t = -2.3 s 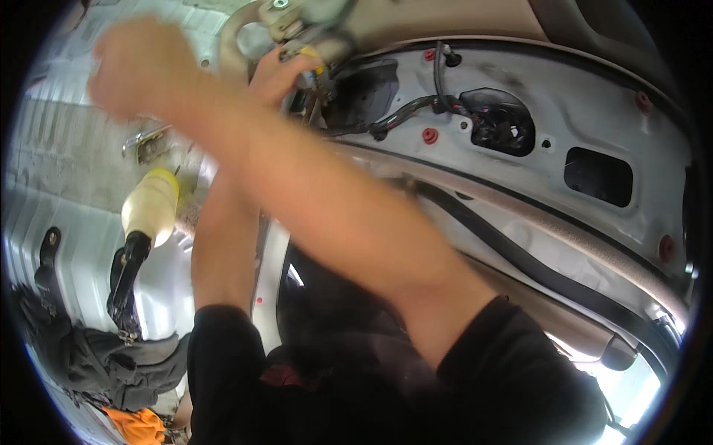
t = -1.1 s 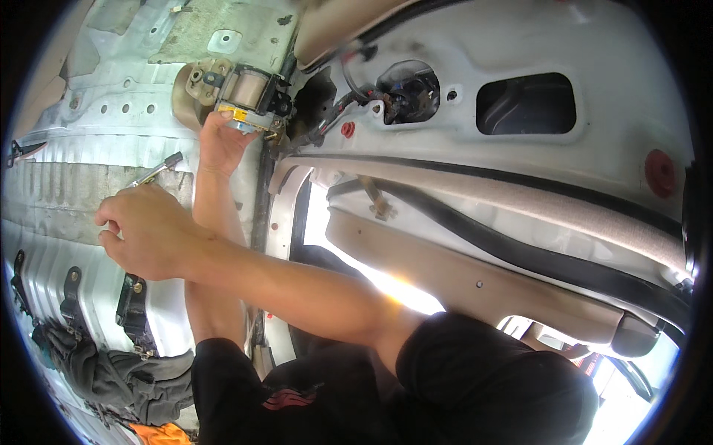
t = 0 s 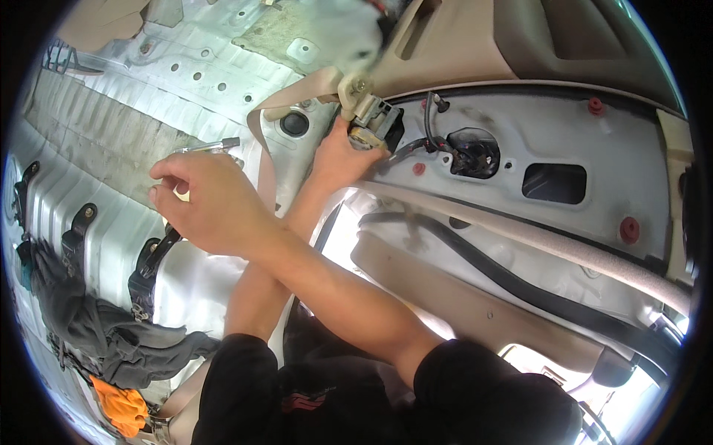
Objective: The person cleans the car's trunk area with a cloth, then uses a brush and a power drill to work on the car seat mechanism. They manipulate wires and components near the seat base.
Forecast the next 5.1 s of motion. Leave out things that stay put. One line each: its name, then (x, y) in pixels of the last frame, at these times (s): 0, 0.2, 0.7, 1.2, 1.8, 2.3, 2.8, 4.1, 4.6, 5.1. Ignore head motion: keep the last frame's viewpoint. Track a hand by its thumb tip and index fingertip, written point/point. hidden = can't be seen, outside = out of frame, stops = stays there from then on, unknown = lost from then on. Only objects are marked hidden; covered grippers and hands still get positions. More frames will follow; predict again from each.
seat belt retractor with beige belt: (373, 117) (373, 121) (380, 130) (384, 127) (382, 137) (399, 131) (397, 130) (410, 134) (414, 136) (402, 146)
left hand: (380, 149)/(352, 115) (377, 147)/(357, 125) (378, 146)/(366, 132) (374, 145)/(365, 128) (388, 166)/(375, 145) (406, 177)/(370, 136) (410, 166)/(369, 130) (350, 154)/(350, 138) (360, 153)/(356, 139) (345, 158)/(341, 133)
right hand: (154, 198)/(158, 179) (156, 192)/(157, 177) (172, 186)/(173, 172) (130, 125)/(135, 125) (342, 132)/(343, 108) (368, 131)/(376, 119) (355, 101)/(361, 92) (365, 131)/(373, 124) (374, 102)/(369, 92) (363, 160)/(375, 129)

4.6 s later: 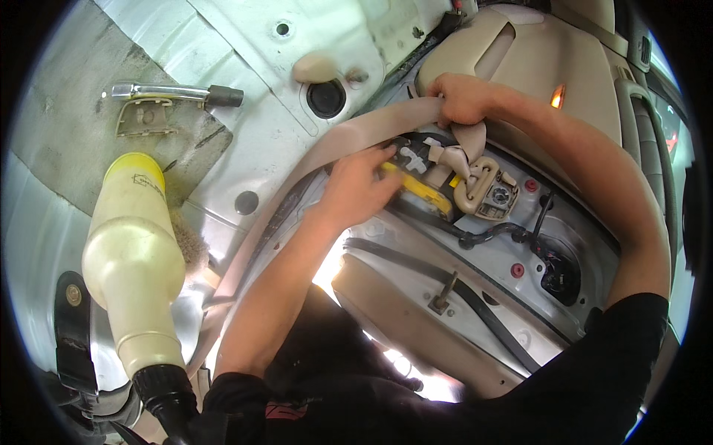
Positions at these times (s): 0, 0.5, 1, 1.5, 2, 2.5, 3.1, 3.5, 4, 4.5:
seat belt retractor with beige belt: (468, 184) (469, 201) (476, 200) (480, 196) (476, 197) (467, 186) (459, 182) (462, 179) (451, 172) (445, 172)
left hand: (403, 178)/(393, 151) (379, 175)/(378, 135) (366, 165)/(370, 159) (369, 163)/(379, 158) (367, 171)/(385, 151) (421, 183)/(397, 141) (429, 191)/(393, 141) (430, 191)/(394, 143) (429, 191)/(397, 146) (429, 193)/(399, 150)
right hand: (434, 117)/(427, 100) (417, 196)/(433, 157) (436, 205)/(429, 152) (441, 206)/(432, 154) (435, 207)/(429, 156) (426, 178)/(422, 141) (508, 212)/(449, 181) (509, 178)/(458, 156) (496, 175)/(455, 163) (429, 183)/(424, 112)

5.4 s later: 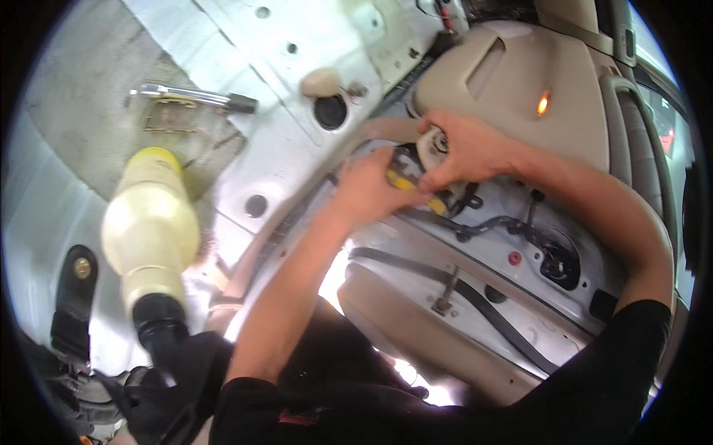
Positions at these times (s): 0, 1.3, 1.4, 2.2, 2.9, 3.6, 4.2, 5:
seat belt retractor with beige belt: (443, 172) (442, 177) (442, 174) (435, 168) (429, 149) (440, 150) stops
left hand: (426, 199)/(396, 163) (263, 89)/(222, 57) (261, 91)/(224, 60) (222, 110)/(209, 109) (468, 200)/(473, 192) (458, 195)/(467, 193) (467, 198)/(469, 192) (471, 198)/(470, 185)
right hand: (428, 184)/(429, 129) (425, 184)/(422, 136) (427, 186)/(424, 138) (424, 184)/(421, 132) (422, 171)/(416, 140) (417, 162)/(419, 152) stops

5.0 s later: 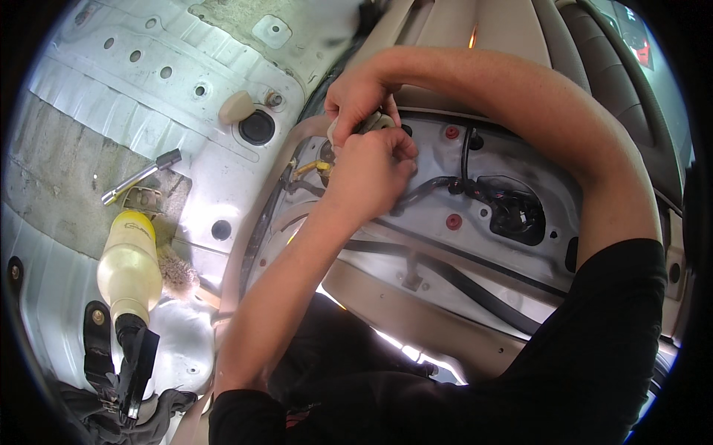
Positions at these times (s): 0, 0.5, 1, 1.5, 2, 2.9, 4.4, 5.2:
seat belt retractor with beige belt: (368, 126) (368, 126) (370, 127) (369, 126) (367, 127) (371, 131) (372, 142) (372, 139)
left hand: (408, 168)/(405, 155) (410, 168)/(409, 154) (410, 165)/(412, 156) (402, 166)/(411, 154) (409, 161)/(417, 151) (407, 166)/(394, 170) (412, 168)/(414, 160) (414, 168)/(416, 160)

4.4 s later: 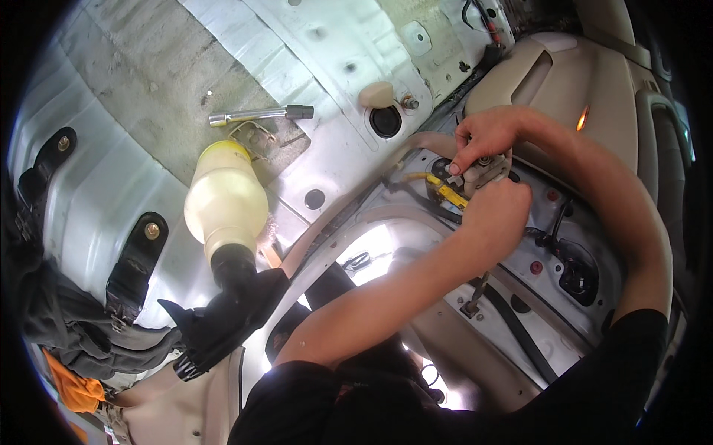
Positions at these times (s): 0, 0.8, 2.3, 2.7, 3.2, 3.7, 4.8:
seat belt retractor with beige belt: (481, 176) (482, 173) (484, 176) (487, 173) (508, 196) (499, 180) (489, 253)
left hand: (508, 211)/(512, 206) (510, 212)/(512, 205) (431, 193)/(426, 183) (481, 179)/(470, 160) (501, 226)/(507, 200) (487, 196)/(480, 168) (145, 345)/(139, 337)
right hand: (455, 174)/(473, 159) (456, 173)/(473, 159) (455, 141)/(460, 133) (458, 111)/(451, 93) (447, 106)/(444, 90) (444, 105)/(440, 89) (360, 9)/outside

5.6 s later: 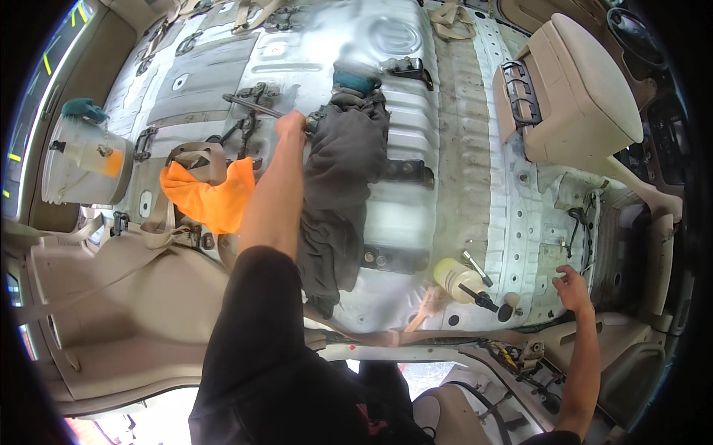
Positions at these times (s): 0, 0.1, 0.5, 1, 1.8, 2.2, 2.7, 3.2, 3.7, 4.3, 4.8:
teal cordless impact driver: (348, 89) (352, 93) (300, 79) (321, 246) (414, 267) (358, 243) (342, 201) (420, 210) (430, 260) (445, 286) (459, 295)
long dark extension bar: (256, 107) (263, 103) outside (265, 43) (396, 310) (335, 359) (312, 268) (281, 130) (279, 154) stops
small dark socket: (228, 97) (233, 91) hidden hidden hidden hidden hidden hidden (315, 179) (375, 254) hidden
left hand: (290, 105)/(295, 114) (297, 102)/(305, 110) (268, 21)/(273, 46) (180, 60)/(175, 69) (334, 167)/(370, 174) (277, 91)/(280, 112) (311, 206)/(349, 227) (291, 137)/(286, 149) (308, 155)/(320, 150) (377, 197)/(386, 203) (381, 228)/(373, 242)
right hand: (557, 278)/(560, 268) (564, 279)/(567, 268) (448, 141)/(440, 85) (335, 208)/(321, 167) (395, 320)/(373, 284) (355, 317)/(331, 288) (312, 219)/(315, 214) (391, 198)/(397, 194) (407, 270)/(394, 241) (413, 301)/(412, 274) (421, 329)/(417, 305)

